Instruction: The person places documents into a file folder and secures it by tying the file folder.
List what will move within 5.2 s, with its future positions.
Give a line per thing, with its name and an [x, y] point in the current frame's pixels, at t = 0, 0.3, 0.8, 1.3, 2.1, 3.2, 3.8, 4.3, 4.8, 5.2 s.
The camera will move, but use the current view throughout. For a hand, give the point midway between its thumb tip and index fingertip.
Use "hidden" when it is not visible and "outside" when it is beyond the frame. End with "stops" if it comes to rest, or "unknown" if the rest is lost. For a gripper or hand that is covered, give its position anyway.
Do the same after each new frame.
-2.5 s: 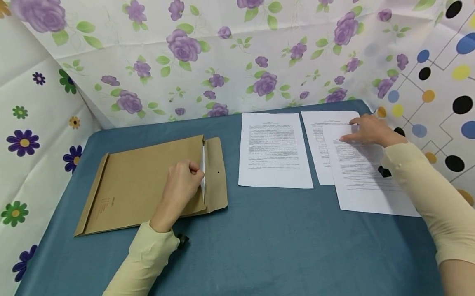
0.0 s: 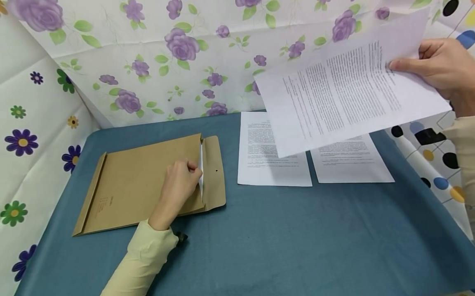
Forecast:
printed white paper sheet: [347, 87] [333, 87] [298, 116] [272, 142] [255, 155] [226, 168] [213, 172] [214, 170] [210, 171] [209, 171]
right hand: [378, 64] [364, 74] [327, 106] [300, 127] [283, 134] [256, 149] [249, 168] [229, 168] [215, 171] [213, 174]

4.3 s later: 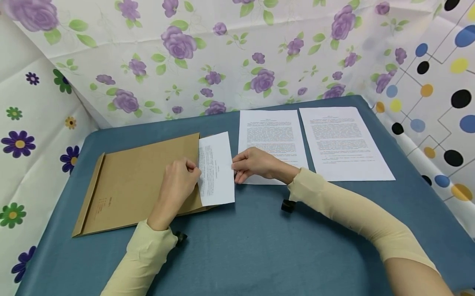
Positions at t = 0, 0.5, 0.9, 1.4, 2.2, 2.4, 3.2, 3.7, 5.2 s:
printed white paper sheet: [212, 169] [208, 171] [207, 171] [203, 168] [201, 159] [201, 159] hidden hidden hidden
right hand: [228, 167] [214, 171] [211, 174] [203, 176] [198, 178] [198, 177] [213, 159] [229, 147] [256, 121]

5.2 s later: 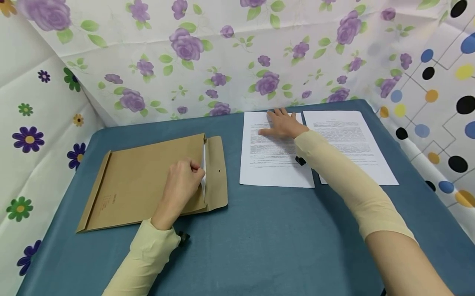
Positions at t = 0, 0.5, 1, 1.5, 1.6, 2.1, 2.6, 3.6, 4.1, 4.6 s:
printed white paper sheet: [275, 148] [274, 149] [270, 150] [269, 153] [269, 153] [272, 150] [286, 138] [295, 99] [273, 129] [262, 141]
right hand: [260, 122] [260, 124] [266, 127] [273, 121] [272, 121] [290, 119] [315, 111] [335, 93] [308, 117] [298, 128]

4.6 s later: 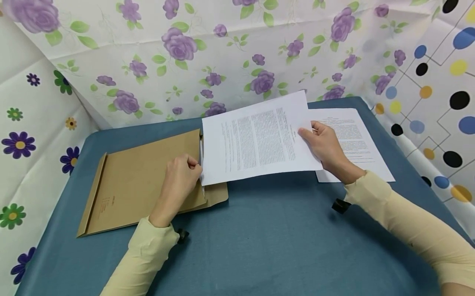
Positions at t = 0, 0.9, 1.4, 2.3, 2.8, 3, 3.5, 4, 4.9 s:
printed white paper sheet: [258, 141] [255, 155] [238, 161] [216, 165] [213, 166] [214, 167] [212, 167] [210, 167] [205, 167]
right hand: [294, 127] [288, 139] [270, 146] [247, 164] [233, 166] [233, 165] [222, 169] [214, 172] [204, 177]

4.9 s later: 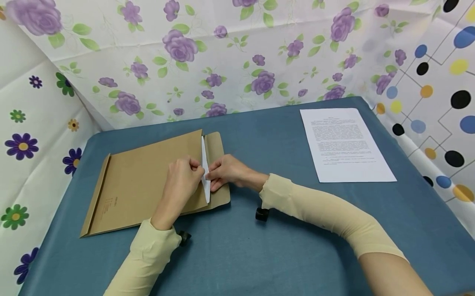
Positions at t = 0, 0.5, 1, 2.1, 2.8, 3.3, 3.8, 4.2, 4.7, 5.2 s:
right hand: [204, 177] [206, 178] [204, 179] [211, 169] [227, 162] [251, 155] [281, 147] [300, 141] [320, 129] [326, 122]

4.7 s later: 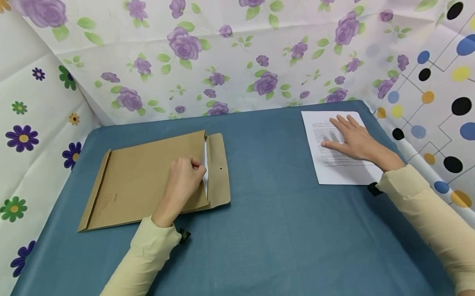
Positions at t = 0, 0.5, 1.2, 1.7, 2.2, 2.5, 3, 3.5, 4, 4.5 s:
printed white paper sheet: [344, 146] [344, 146] [344, 146] [344, 146] [343, 147] [335, 152] [312, 150] [302, 151] [304, 136] [292, 125]
right hand: [322, 131] [328, 125] [321, 120] [314, 119] [317, 120] [322, 123] [331, 127] [320, 132] [330, 121] [323, 113]

